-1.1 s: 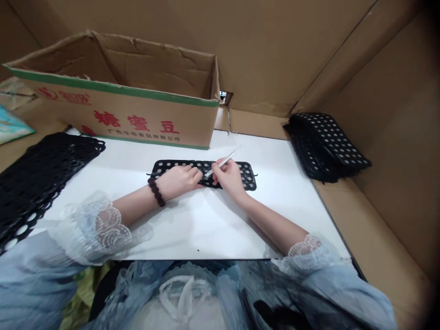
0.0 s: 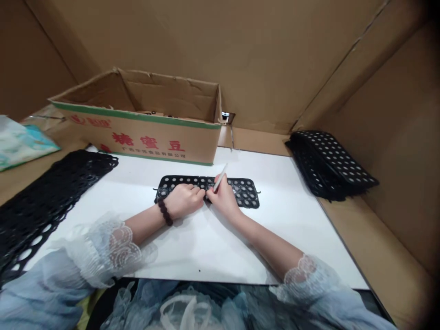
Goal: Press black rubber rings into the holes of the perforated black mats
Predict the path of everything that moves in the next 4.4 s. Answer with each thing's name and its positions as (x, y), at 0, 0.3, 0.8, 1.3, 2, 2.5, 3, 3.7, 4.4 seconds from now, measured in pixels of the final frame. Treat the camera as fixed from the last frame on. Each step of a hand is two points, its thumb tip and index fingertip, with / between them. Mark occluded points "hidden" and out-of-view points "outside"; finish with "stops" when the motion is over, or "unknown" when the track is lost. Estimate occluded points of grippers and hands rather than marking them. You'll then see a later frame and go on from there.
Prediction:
white pen-shaped tool: (219, 180) (230, 179) (227, 180) (226, 180) (228, 179) (224, 178) (226, 178) (226, 178) (223, 176)
left hand: (201, 195)/(197, 197) (198, 194)/(194, 194) (206, 197)/(202, 197) (205, 197)/(200, 199) (205, 197)/(202, 193) stops
right hand: (211, 189)/(215, 182) (221, 181)/(229, 177) (220, 185)/(225, 180) (219, 185)/(224, 180) (221, 180)/(227, 177) (219, 181)/(224, 177) (220, 181)/(224, 178) (220, 181)/(225, 177) (217, 184)/(217, 177)

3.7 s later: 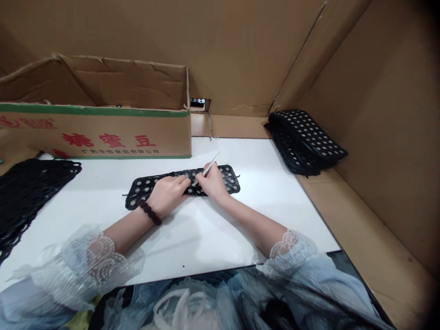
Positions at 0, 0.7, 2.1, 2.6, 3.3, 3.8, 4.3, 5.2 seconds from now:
black perforated mat: (184, 185) (185, 184) (182, 193) stops
white pen-shaped tool: (206, 170) (202, 168) (210, 173) (209, 174) (203, 186) (214, 180) (211, 183) (216, 177)
left hand: (187, 191)/(186, 189) (185, 189)/(183, 186) (182, 179)/(184, 182) (180, 178)/(179, 184) (181, 182)/(179, 187) (186, 182)/(182, 184) stops
right hand: (200, 174)/(205, 169) (196, 177)/(196, 170) (202, 173)/(205, 183) (201, 174)/(203, 184) (192, 180)/(194, 185) (204, 180)/(205, 191) (200, 182)/(203, 194) (208, 176)/(212, 189)

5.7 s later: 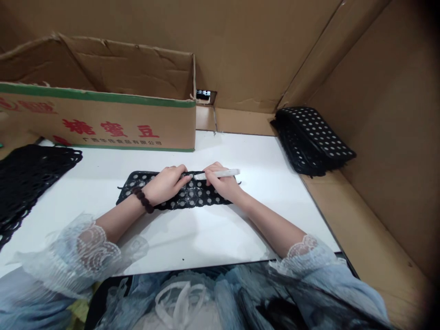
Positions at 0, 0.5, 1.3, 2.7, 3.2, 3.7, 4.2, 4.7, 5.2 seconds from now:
white pen-shaped tool: (217, 174) (205, 186) (217, 168) (217, 178) (214, 185) (211, 184) (215, 186) (210, 187) (204, 184)
left hand: (190, 177)/(189, 177) (190, 178)/(187, 184) (190, 175)/(188, 183) (187, 178)/(181, 181) (191, 187)/(181, 189) (186, 180)/(179, 182) (186, 178)/(176, 184) (188, 188)/(181, 191) (184, 186)/(177, 189)
right hand: (208, 170)/(209, 185) (196, 174)/(199, 184) (210, 165)/(211, 181) (204, 175)/(208, 191) (198, 182)/(203, 192) (197, 173)/(199, 180) (201, 180)/(202, 193) (194, 184)/(199, 194) (192, 178)/(196, 188)

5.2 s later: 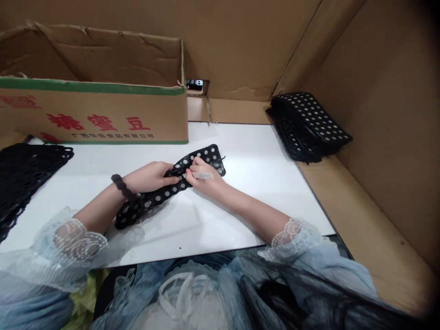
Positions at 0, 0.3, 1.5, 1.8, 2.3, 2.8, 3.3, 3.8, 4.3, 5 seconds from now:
black perforated mat: (174, 182) (174, 183) (172, 188) (171, 190) (170, 187) (171, 190) (163, 182) (171, 203) (181, 190) (182, 190)
white pen-shaped tool: (199, 175) (210, 175) (206, 177) (198, 187) (205, 185) (199, 189) (236, 161) (250, 155) (225, 167) (229, 169)
left hand: (180, 178)/(174, 181) (180, 177)/(173, 181) (181, 185)/(178, 187) (181, 185)/(177, 189) (184, 179)/(182, 183) (186, 178)/(184, 181) (178, 174)/(170, 154) (183, 188)/(188, 189) (189, 177)/(196, 171) (203, 155)/(205, 165)
right hand: (187, 170)/(192, 180) (191, 172)/(199, 183) (188, 177)/(195, 186) (185, 180)/(189, 184) (193, 169)/(196, 172) (186, 173)/(189, 174) (220, 151)/(218, 157) (236, 140)/(230, 149) (210, 155)/(214, 167) (214, 155)/(213, 166)

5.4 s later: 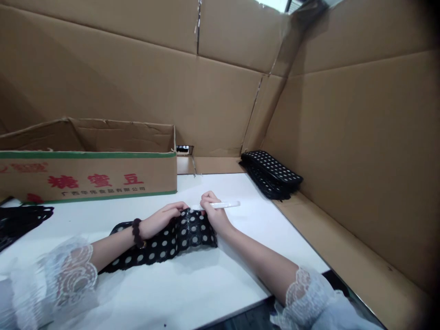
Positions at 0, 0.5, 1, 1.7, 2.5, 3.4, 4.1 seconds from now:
white pen-shaped tool: (221, 205) (214, 206) (213, 207) (212, 206) (211, 205) (200, 224) (209, 210)
left hand: (180, 212)/(186, 215) (179, 216)/(188, 217) (190, 213)/(186, 218) (187, 211)/(185, 218) (184, 211)/(188, 216) (182, 211)/(180, 219) (186, 218)/(181, 217)
right hand: (203, 200)/(205, 212) (200, 206)/(202, 217) (200, 205)/(204, 215) (198, 204)/(203, 217) (200, 206)/(203, 214) (191, 207)/(194, 212) (193, 210)/(197, 220)

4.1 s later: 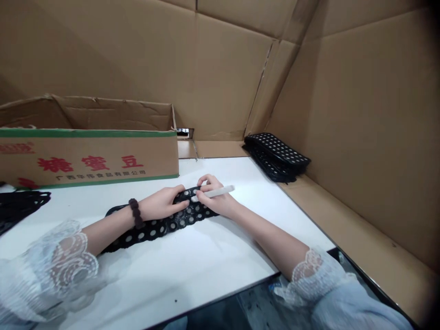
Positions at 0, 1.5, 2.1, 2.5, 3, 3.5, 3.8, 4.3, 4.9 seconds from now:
black perforated mat: (173, 216) (170, 215) (170, 218) (169, 219) (168, 220) (163, 221) (170, 209) (166, 207) (162, 208)
white pen-shaped tool: (214, 192) (210, 196) (208, 198) (211, 195) (206, 203) (205, 197) (210, 195) (213, 188) (204, 195)
left hand: (190, 201)/(185, 200) (190, 209)/(179, 208) (184, 211)/(182, 212) (184, 210)/(184, 210) (186, 208)/(182, 215) (182, 203)/(180, 204) (186, 206)/(182, 194) (182, 216)/(175, 218) (182, 216)/(174, 219)
right hand: (198, 192)/(203, 202) (194, 198)/(199, 209) (193, 202)/(197, 214) (195, 197)/(202, 209) (190, 202)/(196, 212) (190, 197)/(196, 207) (195, 197)/(202, 205) (198, 193)/(203, 197) (197, 201)/(203, 197)

